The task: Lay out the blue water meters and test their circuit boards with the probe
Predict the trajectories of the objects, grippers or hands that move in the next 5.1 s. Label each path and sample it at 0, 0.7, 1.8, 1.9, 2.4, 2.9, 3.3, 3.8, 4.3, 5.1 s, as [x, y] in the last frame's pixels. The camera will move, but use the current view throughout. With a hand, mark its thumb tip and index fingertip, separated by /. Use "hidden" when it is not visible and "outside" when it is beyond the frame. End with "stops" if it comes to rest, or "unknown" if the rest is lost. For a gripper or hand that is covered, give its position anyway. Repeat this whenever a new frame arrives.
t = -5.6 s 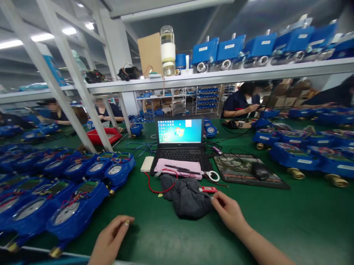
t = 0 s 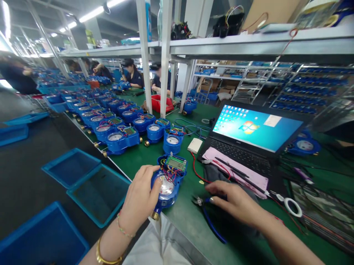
left hand: [159, 178]/[161, 170] [162, 170]/[166, 170] [163, 169]/[165, 170] [163, 170]/[166, 171] [166, 172]/[166, 174] [161, 169]/[164, 172] [163, 172]/[167, 172] [166, 168]/[165, 172] [157, 175]/[155, 180] [155, 180]/[156, 181]
right hand: [212, 197]/[206, 190] [182, 170]/[185, 155] [183, 170]/[186, 156] [182, 170]/[186, 156] [183, 169]/[187, 156] [182, 170]/[186, 156] [182, 170]/[186, 158] [182, 170]/[185, 158] [185, 177]/[187, 157] [216, 215]/[201, 202]

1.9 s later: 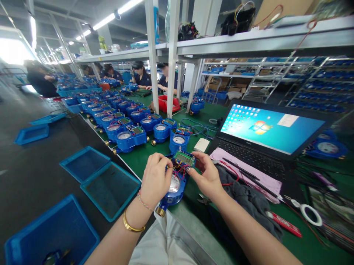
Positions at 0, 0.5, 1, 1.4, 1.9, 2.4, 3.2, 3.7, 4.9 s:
blue-handled cutting pliers: [209, 207] [209, 207] [209, 207] [209, 207] [209, 207] [212, 207] [217, 208] [185, 197] [178, 190]
left hand: [169, 167]/[172, 168] [171, 169]/[172, 171] [167, 167]/[170, 170] [168, 169]/[173, 170] [172, 166]/[171, 169] [163, 172]/[161, 177] [161, 177]/[162, 178] stops
right hand: [188, 168]/[192, 155] [188, 168]/[192, 155] [188, 168]/[192, 155] [187, 169]/[192, 156] [187, 169]/[191, 156] [190, 175]/[192, 156] [222, 214]/[206, 201] [178, 186]/[181, 200] [181, 191]/[184, 205]

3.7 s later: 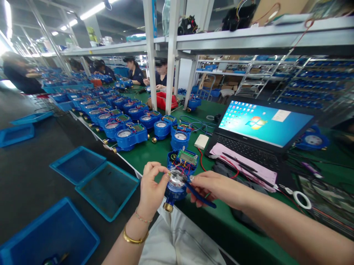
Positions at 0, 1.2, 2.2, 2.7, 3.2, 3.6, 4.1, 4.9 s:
blue water meter with exposed circuit board: [180, 172] [180, 173] hidden hidden [195, 168] stops
blue water meter with exposed circuit board: [181, 136] [181, 136] [181, 136] [181, 134] [182, 132] [167, 149] [159, 173] [159, 172]
blue-handled cutting pliers: [195, 191] [186, 185] [235, 170] [234, 170] [234, 169] [230, 174] [232, 177] [174, 200]
right hand: [187, 181]/[191, 195] [189, 185]/[194, 199] [230, 171]/[223, 172] unknown

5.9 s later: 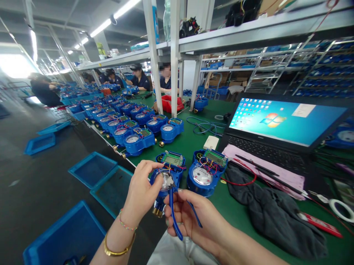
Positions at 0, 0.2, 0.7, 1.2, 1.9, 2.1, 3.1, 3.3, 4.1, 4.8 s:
blue water meter with exposed circuit board: [139, 141] [139, 141] [139, 141] [143, 144] [146, 145] stops
blue-handled cutting pliers: [178, 204] [176, 205] hidden hidden [160, 132] [159, 132] [155, 137] stops
left hand: [158, 174]/[163, 168] [157, 175]/[162, 168] [138, 149]/[130, 140] [141, 149]/[135, 140] [139, 153]/[140, 140] [139, 154]/[140, 140] stops

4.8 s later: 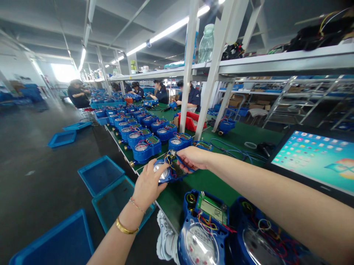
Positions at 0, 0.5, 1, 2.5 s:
blue water meter with exposed circuit board: [261, 239] [261, 239] [261, 239] [256, 230]
blue water meter with exposed circuit board: [167, 170] [171, 171] [163, 161] [252, 200]
blue-handled cutting pliers: [181, 161] [184, 145] [220, 144] hidden
left hand: [161, 181]/[167, 165] [161, 182]/[167, 166] [159, 166]/[159, 153] outside/[299, 231]
right hand: [176, 154]/[178, 165] [182, 137]/[180, 146] [216, 135]/[215, 144] outside

